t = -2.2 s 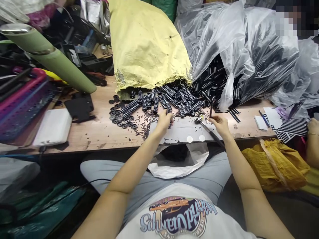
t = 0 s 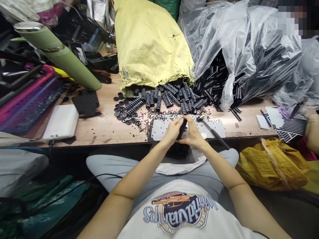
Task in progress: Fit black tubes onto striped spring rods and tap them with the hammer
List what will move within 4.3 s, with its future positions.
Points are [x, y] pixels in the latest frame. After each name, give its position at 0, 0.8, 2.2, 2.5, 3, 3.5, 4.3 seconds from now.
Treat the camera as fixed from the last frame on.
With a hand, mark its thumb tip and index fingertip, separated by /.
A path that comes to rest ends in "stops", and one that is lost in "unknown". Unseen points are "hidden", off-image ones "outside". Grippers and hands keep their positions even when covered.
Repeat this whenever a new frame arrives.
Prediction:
small hammer: [213, 131] [201, 131] [216, 130] stops
striped spring rod: hidden hidden [178, 98] [181, 110] [177, 123] [181, 129] [186, 126]
black tube: hidden hidden [207, 97] [189, 112] [187, 125] [184, 128] [189, 125]
left hand: [185, 120]/[186, 119] [182, 131]/[187, 125] [181, 102]/[180, 97] [191, 110]/[187, 111] [180, 112]/[184, 110] [184, 116]/[186, 119] [184, 131]/[188, 123]
right hand: [179, 138]/[183, 116] [202, 134]/[203, 137] [206, 99]/[206, 98] [186, 122]/[189, 110] [179, 139]/[188, 109] [178, 144]/[185, 112] [188, 134]/[195, 120]

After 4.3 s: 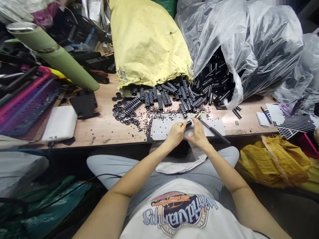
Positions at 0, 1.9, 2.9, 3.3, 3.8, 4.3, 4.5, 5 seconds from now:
small hammer: [212, 129] [212, 129] [212, 129] [212, 129] [211, 126] [203, 125] [187, 136] [213, 130]
striped spring rod: hidden [176, 105] [180, 128] [180, 131] [183, 124] [178, 128] [179, 134] [180, 148]
black tube: hidden [203, 111] [183, 127] [183, 129] [189, 124] [177, 127] hidden hidden
left hand: [184, 130]/[187, 122] [181, 107]/[180, 104] [183, 115]/[185, 119] [185, 119]/[187, 122] [184, 128]/[189, 124] [192, 132]/[191, 122] [191, 133]/[193, 123] [173, 97]/[170, 99]
right hand: [188, 133]/[194, 118] [207, 105]/[208, 101] [178, 143]/[183, 113] [178, 140]/[184, 117] [212, 128]/[213, 127] [202, 132]/[199, 136] [190, 137]/[191, 140] [213, 112]/[212, 111]

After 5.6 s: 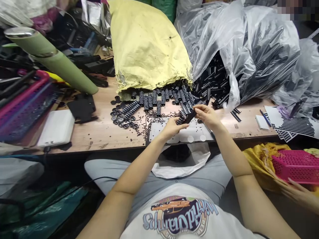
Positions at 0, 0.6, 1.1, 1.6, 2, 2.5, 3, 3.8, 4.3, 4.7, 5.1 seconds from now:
small hammer: [211, 133] [211, 133] [211, 133] [211, 133] [211, 133] [211, 133] [212, 131] [183, 144] [212, 130] stops
striped spring rod: [179, 121] [172, 129] [181, 119] [177, 130] [178, 135] [182, 131] [182, 128] hidden hidden hidden hidden
black tube: [190, 117] [195, 130] [195, 133] [189, 133] [182, 133] [184, 132] [188, 128] hidden hidden hidden hidden
striped spring rod: hidden hidden hidden hidden hidden hidden hidden [185, 117] [186, 114] [184, 114] [174, 114]
left hand: [189, 123]/[184, 123] [172, 133]/[172, 126] [185, 121]/[183, 120] [181, 119]/[183, 118] [181, 122]/[183, 125] [186, 126]/[187, 123] [182, 132]/[188, 128] [191, 134]/[191, 125] [184, 117]/[189, 113] [186, 118]/[190, 118] [175, 116]/[178, 112]
right hand: [192, 115]/[191, 108] [191, 139]/[198, 118] [190, 142]/[199, 124] [184, 146]/[191, 120] [177, 152]/[183, 119] [176, 142]/[186, 120] [214, 133]/[214, 135] [188, 143]/[189, 144] [214, 125]/[216, 127] [204, 104]/[202, 104] [174, 100]/[174, 101]

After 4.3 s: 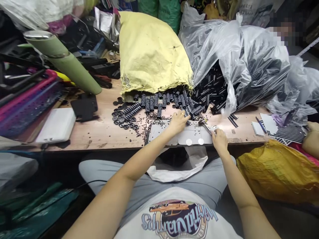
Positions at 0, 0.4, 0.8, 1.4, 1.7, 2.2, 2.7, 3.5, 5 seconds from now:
striped spring rod: [185, 118] [184, 117] [174, 117] [169, 120] [175, 122] [184, 125] [185, 126] [184, 126] [182, 135]
black tube: hidden hidden hidden hidden hidden hidden hidden [208, 101] [185, 133]
left hand: [184, 120]/[189, 116] [186, 121]/[189, 122] [175, 119]/[178, 115] [173, 119]/[173, 115] [178, 122]/[178, 117] [187, 126]/[187, 118] [189, 128]/[189, 121] [187, 126]/[187, 121] [186, 121]/[187, 125]
right hand: [212, 129]/[214, 131] [203, 109]/[201, 108] [174, 104]/[174, 105] [173, 117]/[172, 114] [178, 120]/[178, 117] [191, 126]/[185, 126] [189, 124]/[187, 122] [205, 112]/[202, 108] [178, 148]/[185, 120]

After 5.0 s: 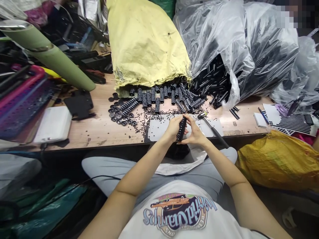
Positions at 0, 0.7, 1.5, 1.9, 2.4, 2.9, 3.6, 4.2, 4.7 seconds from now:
small hammer: [213, 129] [212, 126] [184, 136] [209, 127] [214, 134] [214, 134] [214, 134] [214, 134] [207, 128]
striped spring rod: hidden hidden hidden [176, 102] [180, 111] [181, 120] [179, 130] [181, 129] [181, 124]
black tube: hidden hidden hidden hidden [205, 103] [188, 125] [183, 129] [184, 128] [187, 124]
left hand: [184, 115]/[185, 120] [182, 128]/[188, 125] [188, 132]/[191, 124] [180, 109]/[183, 109] [186, 108]/[185, 110] [190, 121]/[185, 121] [182, 116]/[185, 119] [185, 121]/[187, 120] [181, 127]/[186, 123]
right hand: [178, 143]/[183, 115] [212, 128]/[214, 127] [187, 137]/[189, 140] [212, 122]/[212, 123] [205, 109]/[205, 108] [183, 136]/[185, 110] [176, 148]/[184, 114] [179, 139]/[184, 117] [209, 129]/[209, 132]

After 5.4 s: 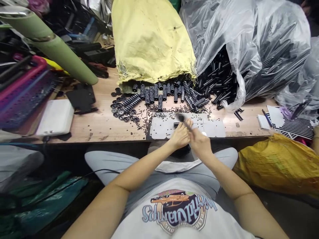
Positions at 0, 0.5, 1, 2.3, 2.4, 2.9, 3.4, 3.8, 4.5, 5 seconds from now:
small hammer: [189, 129] [205, 126] [209, 135] [209, 135] [209, 135] [205, 131] [197, 127] [185, 129] [209, 132] [209, 132]
striped spring rod: [178, 125] [184, 152] hidden hidden hidden hidden hidden hidden hidden hidden
striped spring rod: hidden [160, 95] hidden [180, 129] [180, 129] [179, 126] [179, 126] [169, 125] hidden hidden
black tube: hidden hidden [218, 113] [184, 127] [183, 127] [183, 125] [184, 124] [168, 125] hidden hidden
striped spring rod: hidden hidden hidden hidden hidden hidden hidden hidden [164, 90] [184, 114]
left hand: [192, 134]/[193, 122] [172, 104]/[171, 101] unknown
right hand: [191, 132]/[191, 131] [207, 124]/[208, 127] [215, 120]/[215, 119] [178, 142]/[185, 113] [177, 140]/[184, 114] [200, 131]/[203, 129] [195, 129]/[193, 134] [182, 132]/[184, 135] [231, 106]/[232, 106] [208, 111]/[205, 113]

